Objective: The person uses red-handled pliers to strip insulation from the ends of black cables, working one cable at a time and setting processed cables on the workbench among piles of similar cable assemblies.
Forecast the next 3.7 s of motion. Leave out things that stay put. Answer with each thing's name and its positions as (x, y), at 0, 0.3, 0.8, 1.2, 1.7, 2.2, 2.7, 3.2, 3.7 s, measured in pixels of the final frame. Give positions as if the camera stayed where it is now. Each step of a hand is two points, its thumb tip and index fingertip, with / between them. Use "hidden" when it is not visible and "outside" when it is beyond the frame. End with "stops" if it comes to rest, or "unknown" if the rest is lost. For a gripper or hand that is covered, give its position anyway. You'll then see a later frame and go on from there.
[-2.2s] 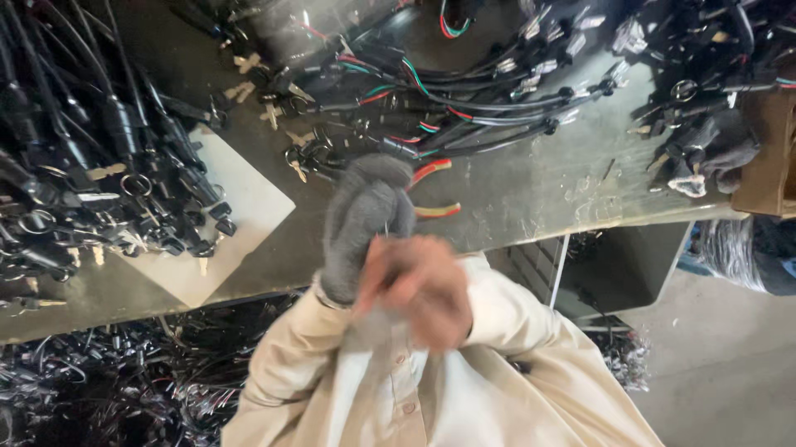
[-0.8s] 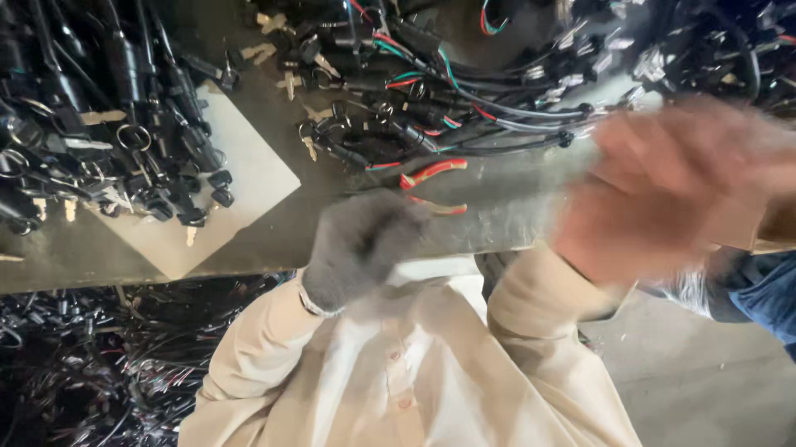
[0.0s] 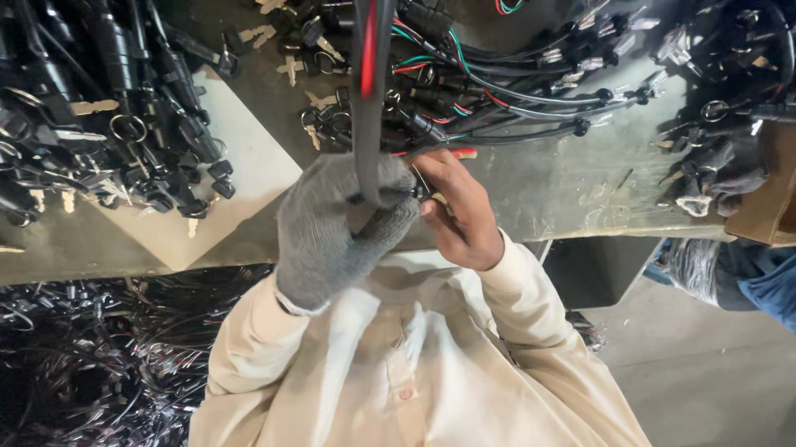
red-handled pliers: (442, 156) (442, 156) (442, 156) (442, 156) (442, 156) (466, 183) (433, 218) (416, 206) (431, 217)
black key-switch cable assembly: (367, 143) (348, 135) (378, 129) (341, 257) (354, 127) (376, 150) (477, 200) (442, 161) (443, 156)
left hand: (409, 212)/(399, 188) (401, 212)/(388, 178) (413, 215)/(424, 164) (407, 282)/(417, 256) (376, 183)/(393, 154) (349, 207)/(362, 189) (383, 232)/(390, 201) (361, 221)/(356, 175) (378, 228)/(360, 173)
right hand: (423, 205)/(414, 170) (423, 218)/(409, 172) (415, 206)/(406, 209) (418, 273)/(376, 231) (402, 236)/(418, 170) (451, 204)/(452, 170) (411, 211)/(418, 178) (411, 213)/(406, 185) (410, 214)/(434, 198)

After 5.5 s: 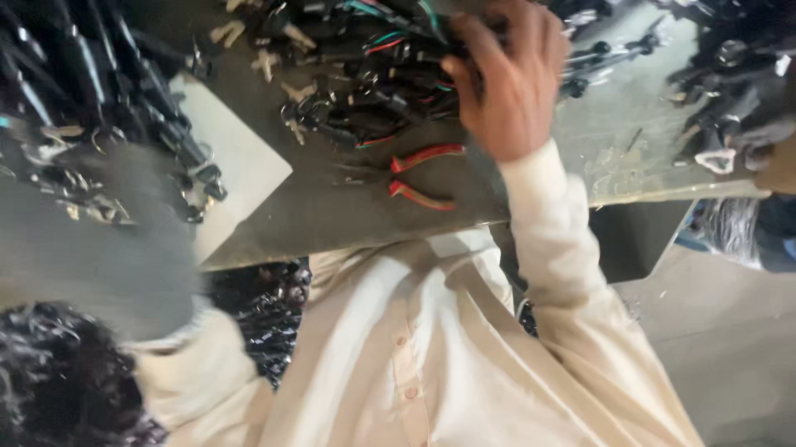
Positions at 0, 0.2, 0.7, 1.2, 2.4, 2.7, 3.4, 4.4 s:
black key-switch cable assembly: (458, 47) (472, 29) (450, 148) (364, 283) (384, 236) (335, 265) (330, 233) (375, 307)
left hand: (163, 140)/(28, 66) (359, 150)/(318, 82) (396, 198)/(403, 178) (303, 235)/(337, 203) (368, 296)/(390, 271) (418, 273)/(407, 253) (419, 266)/(410, 245) (415, 318)/(420, 306)
right hand: (457, 65)/(466, 33) (489, 48)/(473, 36) (485, 142)/(432, 150) (389, 294)/(381, 274) (448, 257)/(433, 221) (423, 251)/(431, 224) (433, 256)/(426, 224) (419, 300)/(393, 262)

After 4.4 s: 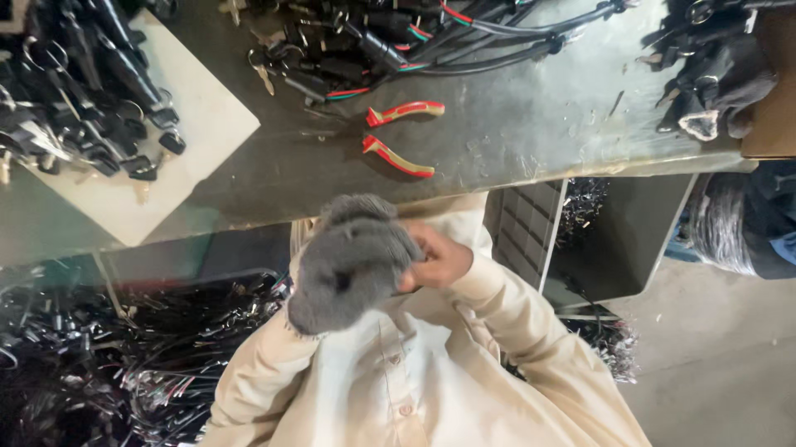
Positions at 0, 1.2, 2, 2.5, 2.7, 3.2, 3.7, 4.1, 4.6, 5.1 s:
red-handled pliers: (383, 132) (411, 164) (404, 184) (412, 192) (407, 195) (403, 187) (408, 184) (416, 180) stops
black key-switch cable assembly: (348, 276) (411, 122) (404, 118) (427, 119) (418, 122) (428, 124) (457, 139) (453, 112) (469, 143) (454, 138)
left hand: (392, 273)/(397, 255) (380, 213)/(377, 172) (369, 203)/(359, 155) (363, 207)/(353, 160) (357, 203)/(349, 156) (380, 207)/(358, 143) (395, 224)/(376, 153) (366, 196)/(349, 126) (407, 234)/(399, 158) (394, 214)/(377, 148)
right hand: (400, 276)/(371, 240) (395, 167)/(407, 144) (403, 192)/(397, 157) (406, 193)/(417, 173) (393, 209)/(404, 178) (389, 176)/(409, 166) (369, 183)/(400, 161) (394, 164)/(424, 167) (383, 154)/(407, 151) (398, 181)/(408, 162)

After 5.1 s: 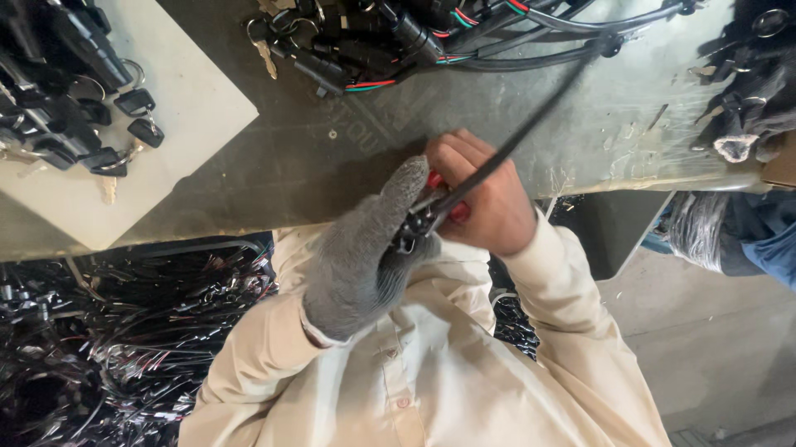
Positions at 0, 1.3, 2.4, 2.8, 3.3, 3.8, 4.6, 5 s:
red-handled pliers: (444, 200) (457, 139) stops
black key-switch cable assembly: hidden (532, 5) (316, 301) (354, 241) (529, 294) (389, 189) (309, 175) (318, 138)
left hand: (416, 235)/(406, 163) (132, 107)/outside (403, 225)/(398, 194) (393, 224)/(361, 176) (505, 305)/(485, 250) (388, 213)/(408, 190) (414, 223)/(382, 170) (403, 208)/(392, 171)
right hand: (421, 193)/(437, 176) (511, 32)/(527, 4) (387, 297)/(361, 283) (357, 260)/(389, 246) outside/(736, 363) (422, 190)/(391, 157) (412, 220)/(413, 173) (413, 204)/(400, 200)

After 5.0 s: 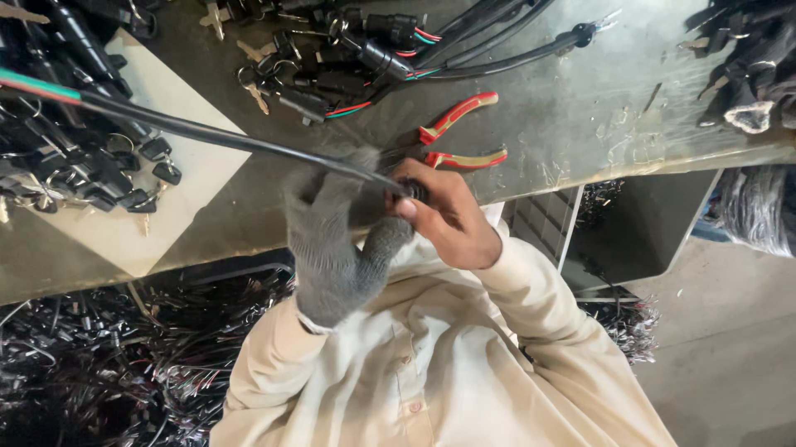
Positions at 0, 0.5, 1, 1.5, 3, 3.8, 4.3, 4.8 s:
red-handled pliers: (440, 145) (440, 145) (440, 145) (484, 140) (420, 202) (416, 211) (409, 170) (428, 160)
black key-switch cable assembly: (311, 159) (318, 275) (354, 95) (396, 114) (414, 134) (480, 202) (290, 165) hidden
left hand: (396, 214)/(377, 181) (396, 296)/(402, 256) (384, 181)/(387, 139) (375, 192)/(378, 147) (362, 217)/(336, 157) (391, 276)/(409, 200) (284, 187)/(263, 165) (376, 143)/(338, 64)
right hand: (407, 210)/(397, 208) (410, 276)/(373, 246) (410, 226)/(418, 160) (470, 182)/(464, 130) (417, 205)/(430, 182) (363, 216)/(407, 199) (379, 200)/(414, 144) (469, 50)/(458, 34)

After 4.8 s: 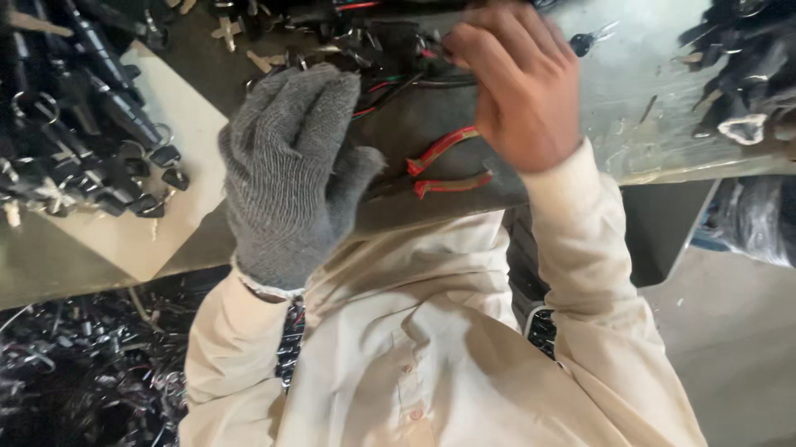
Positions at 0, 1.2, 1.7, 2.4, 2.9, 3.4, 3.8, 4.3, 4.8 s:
black key-switch cable assembly: (454, 52) (353, 268) (521, 311) (339, 194) (289, 272) (285, 241) (295, 211) (308, 177) (335, 144)
left hand: (380, 153)/(346, 79) (297, 266)/(360, 246) (533, 365)/(521, 334) (354, 203)/(350, 169) (369, 250)/(343, 236) (390, 223)/(361, 207) (372, 223)/(363, 189) (405, 238)/(407, 194) (391, 228)/(402, 201)
right hand: (470, 65)/(460, 50) (361, 274)/(365, 248) outside/(662, 314) (407, 224)/(398, 192) (417, 216)/(401, 183) (400, 231)/(389, 189) (398, 223)/(385, 192) (396, 232)/(391, 232) (410, 228)/(401, 186)

